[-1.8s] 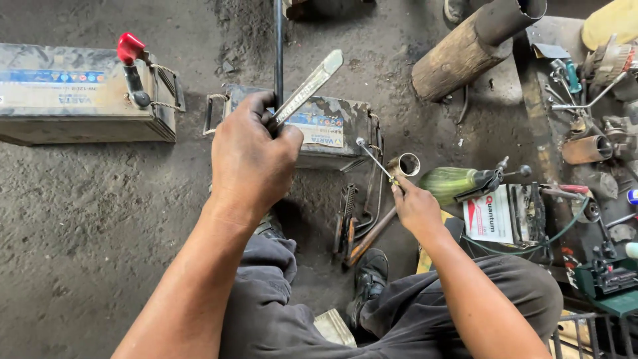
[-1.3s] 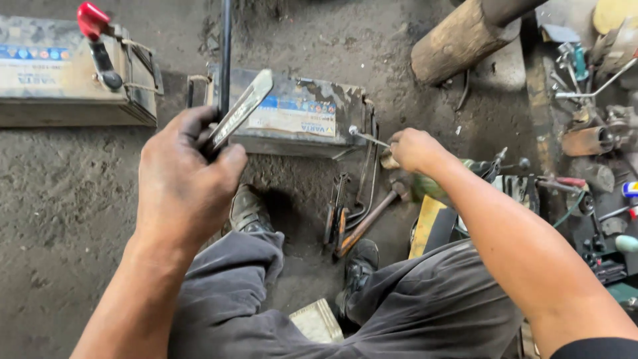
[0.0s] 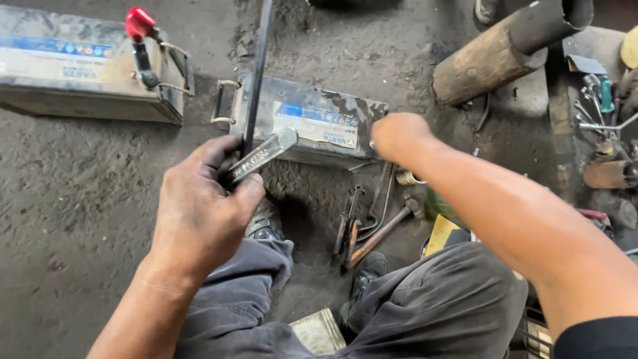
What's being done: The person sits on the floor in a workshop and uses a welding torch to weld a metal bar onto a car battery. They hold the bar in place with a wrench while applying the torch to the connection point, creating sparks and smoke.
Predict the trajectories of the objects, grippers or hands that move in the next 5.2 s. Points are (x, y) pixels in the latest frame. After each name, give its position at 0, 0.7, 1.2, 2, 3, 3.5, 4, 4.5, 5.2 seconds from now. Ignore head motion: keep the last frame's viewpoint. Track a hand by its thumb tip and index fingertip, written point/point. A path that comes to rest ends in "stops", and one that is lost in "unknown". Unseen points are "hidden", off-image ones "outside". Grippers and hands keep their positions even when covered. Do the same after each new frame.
flat silver solder bar: (254, 160) (274, 153) (259, 160) (300, 136) (279, 103) (294, 97) (352, 64) (381, 40) (354, 54)
long black-handled soldering iron: (259, 75) (295, 72) (283, 73) (325, 68) (306, 73) (304, 96) (357, 14) (379, 2) (362, 0)
yellow-handled screwdriver: hidden (402, 163) (402, 167) (401, 173) (387, 185) (402, 157) (398, 167) (395, 166) (392, 171)
left hand: (252, 179)/(248, 140) (275, 178)/(280, 141) (267, 178)/(262, 146) (299, 164)/(306, 139) (302, 135)/(287, 148) (302, 133)/(292, 143) (349, 86)/(357, 54) (375, 58)/(383, 27) (355, 65)/(358, 20)
right hand: (390, 141)/(385, 144) (415, 168)/(420, 176) (385, 149)/(378, 155) (413, 191)/(407, 178) (391, 198)/(388, 191) (422, 162)/(413, 156) (408, 182)/(405, 176) (410, 186)/(404, 179) (415, 204)/(400, 181)

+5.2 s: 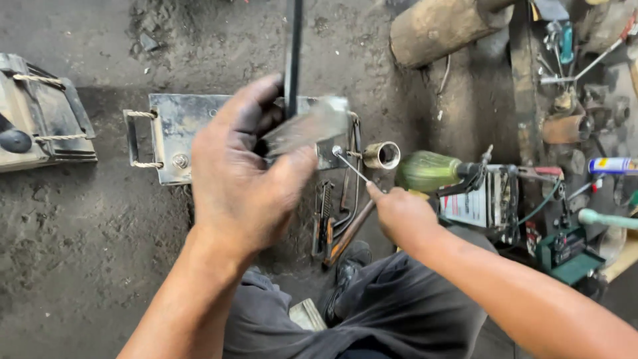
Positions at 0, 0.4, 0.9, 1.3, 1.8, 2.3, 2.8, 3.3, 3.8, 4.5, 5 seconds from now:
flat silver solder bar: (297, 133) (274, 153) (298, 168) (247, 167) (256, 190) (238, 144) (319, 145) (296, 144) (241, 169) (297, 150) (282, 127)
long black-handled soldering iron: (294, 55) (252, 62) (285, 69) (238, 62) (261, 79) (241, 58) (326, 87) (296, 88) (245, 59) (303, 96) (281, 84)
yellow-handled screwdriver: (361, 175) (365, 197) (366, 163) (364, 158) (354, 158) (371, 186) (368, 188) (361, 171) (362, 165) (365, 196) (361, 192)
left hand: (301, 150)/(294, 81) (279, 147)/(251, 87) (301, 144)/(281, 88) (269, 152)/(244, 98) (277, 166)/(260, 111) (264, 144)/(244, 96) (326, 154)/(328, 105) (298, 154)/(295, 94) (257, 137)/(240, 89) (302, 160)/(308, 98) (299, 129)/(293, 85)
right hand: (389, 210)/(370, 185) (373, 213)/(370, 189) (387, 179)/(382, 169) (387, 163)/(378, 171) (377, 179)/(376, 188) (387, 195)/(382, 194) (384, 218)/(380, 202) (391, 191)/(375, 193) (391, 179)/(379, 182) (366, 212)/(364, 213) (372, 216)/(371, 205)

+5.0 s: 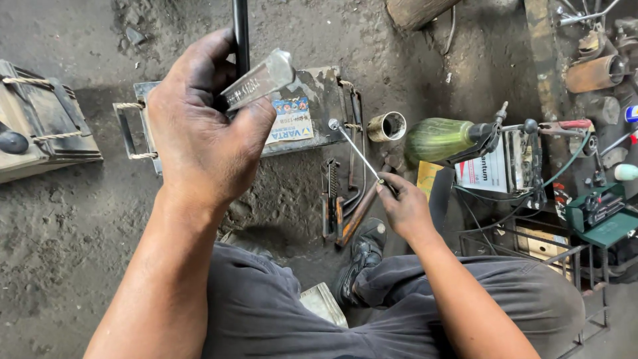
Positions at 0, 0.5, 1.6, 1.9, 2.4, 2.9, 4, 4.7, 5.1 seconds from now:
flat silver solder bar: (251, 85) (243, 94) (323, 74) (337, 78) (317, 60) (271, 67) (318, 78) (312, 84) (325, 81)
long black-handled soldering iron: (241, 35) (233, 38) outside outside outside outside (305, 20) stops
yellow-handled screwdriver: (367, 164) (369, 155) (373, 154) (364, 127) (379, 128) (350, 134) (364, 120) (375, 162) (377, 130)
left hand: (270, 85)/(255, 35) (249, 110)/(238, 35) (312, 106)/(287, 52) (341, 99)/(323, 43) (311, 84)/(302, 48) (273, 94)/(250, 59) (319, 93)/(304, 28) (316, 97)/(300, 36) (324, 98)/(299, 31)
right hand: (379, 188)/(378, 176) (381, 177)/(380, 165) (385, 165)/(381, 162) (390, 135)/(380, 136) (393, 133)/(407, 139) (368, 149)/(371, 150) (395, 114)/(395, 119) (395, 176)/(387, 162) (395, 138)/(401, 125)

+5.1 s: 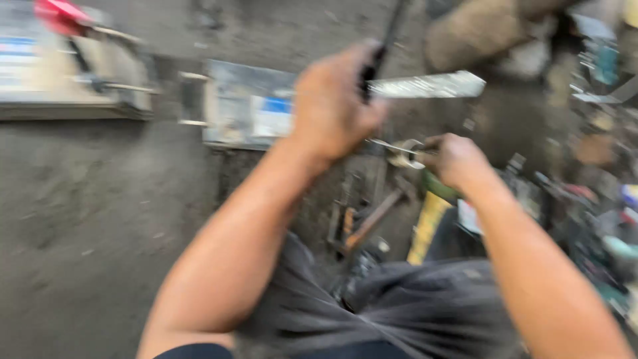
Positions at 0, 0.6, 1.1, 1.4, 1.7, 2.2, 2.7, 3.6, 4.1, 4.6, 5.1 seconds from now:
flat silver solder bar: (389, 89) (391, 69) (383, 77) (373, 72) (388, 84) (382, 87) (372, 83) (411, 87) (463, 90) (474, 73) (451, 66)
long black-handled soldering iron: (387, 38) outside (387, 22) (374, 22) (396, 34) (396, 30) (383, 21) (471, 6) outside (472, 98) (466, 65)
yellow-handled screwdriver: (404, 150) (405, 145) (388, 136) (406, 155) (375, 192) (395, 166) (416, 131) (370, 212) (357, 236) (330, 234) (317, 222)
left hand: (384, 103)/(379, 44) (389, 83)/(382, 34) (381, 87)/(377, 32) (373, 85)/(368, 29) (380, 95)/(383, 43) (383, 97)/(381, 45) (367, 93)/(368, 42) (413, 108)/(411, 73) (467, 118)/(452, 109) (481, 94)/(459, 107) (456, 90)/(477, 50)
right hand: (419, 160)/(425, 150) (424, 149)/(441, 157) (415, 142)/(416, 149) (419, 170)/(418, 166) (380, 214)/(379, 201) (399, 200)/(401, 180) (426, 142)/(411, 138) (395, 246)/(384, 236) (348, 246)/(350, 248) (321, 250)/(330, 240) (328, 242)/(329, 224)

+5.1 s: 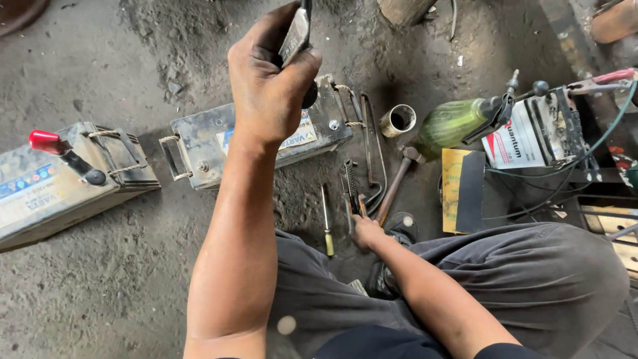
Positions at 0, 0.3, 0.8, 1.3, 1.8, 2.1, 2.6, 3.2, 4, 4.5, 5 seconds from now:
flat silver solder bar: (294, 38) (311, 39) (213, 21) (176, 85) (203, 70) (382, 134) (396, 127) (294, 127) (308, 136) (246, 104) (243, 100)
long black-handled soldering iron: (307, 30) (316, 16) hidden hidden hidden hidden hidden hidden hidden hidden hidden
left hand: (311, 56)/(310, 11) (321, 60)/(323, 19) outside (189, 59)/(224, 73) (231, 46)/(250, 63) (401, 131)/(395, 127) (401, 123)/(396, 129) (314, 119)/(315, 119) (321, 131)/(319, 129) (268, 91)/(273, 86) (263, 85)/(256, 84)
right hand: (353, 232)/(351, 215) (345, 224)/(348, 206) (417, 200)/(419, 168) (416, 165)/(416, 134) (420, 170)/(419, 141) (528, 107)/(534, 81) (488, 148)/(486, 115) (480, 147)/(469, 115) (478, 147)/(469, 113) (487, 152)/(484, 116) (510, 107)/(515, 86)

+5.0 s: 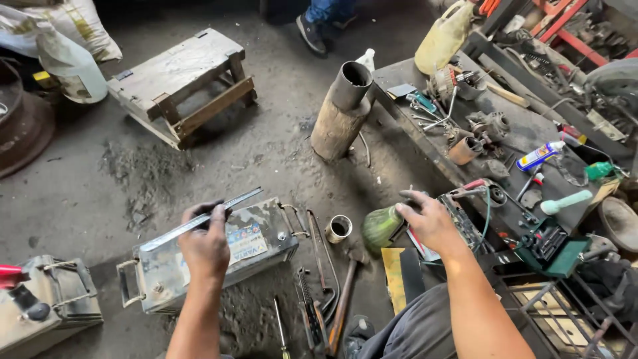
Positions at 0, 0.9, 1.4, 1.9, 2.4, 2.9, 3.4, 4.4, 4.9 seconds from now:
flat silver solder bar: (202, 218) (217, 214) (193, 216) (183, 215) (198, 225) (221, 252) (232, 263) (239, 259) (238, 255)
long black-handled soldering iron: hidden hidden hidden (425, 136) (384, 198) (402, 208) (416, 226) (377, 212) (373, 195)
left hand: (219, 207)/(213, 206) (231, 204)/(231, 198) (209, 199)/(209, 195) (202, 200)/(202, 197) (218, 211)/(215, 208) (236, 236)/(233, 232) (246, 253)/(245, 252) (249, 250)/(248, 248) (248, 248)/(248, 246)
right hand: (399, 207)/(400, 194) outside unknown

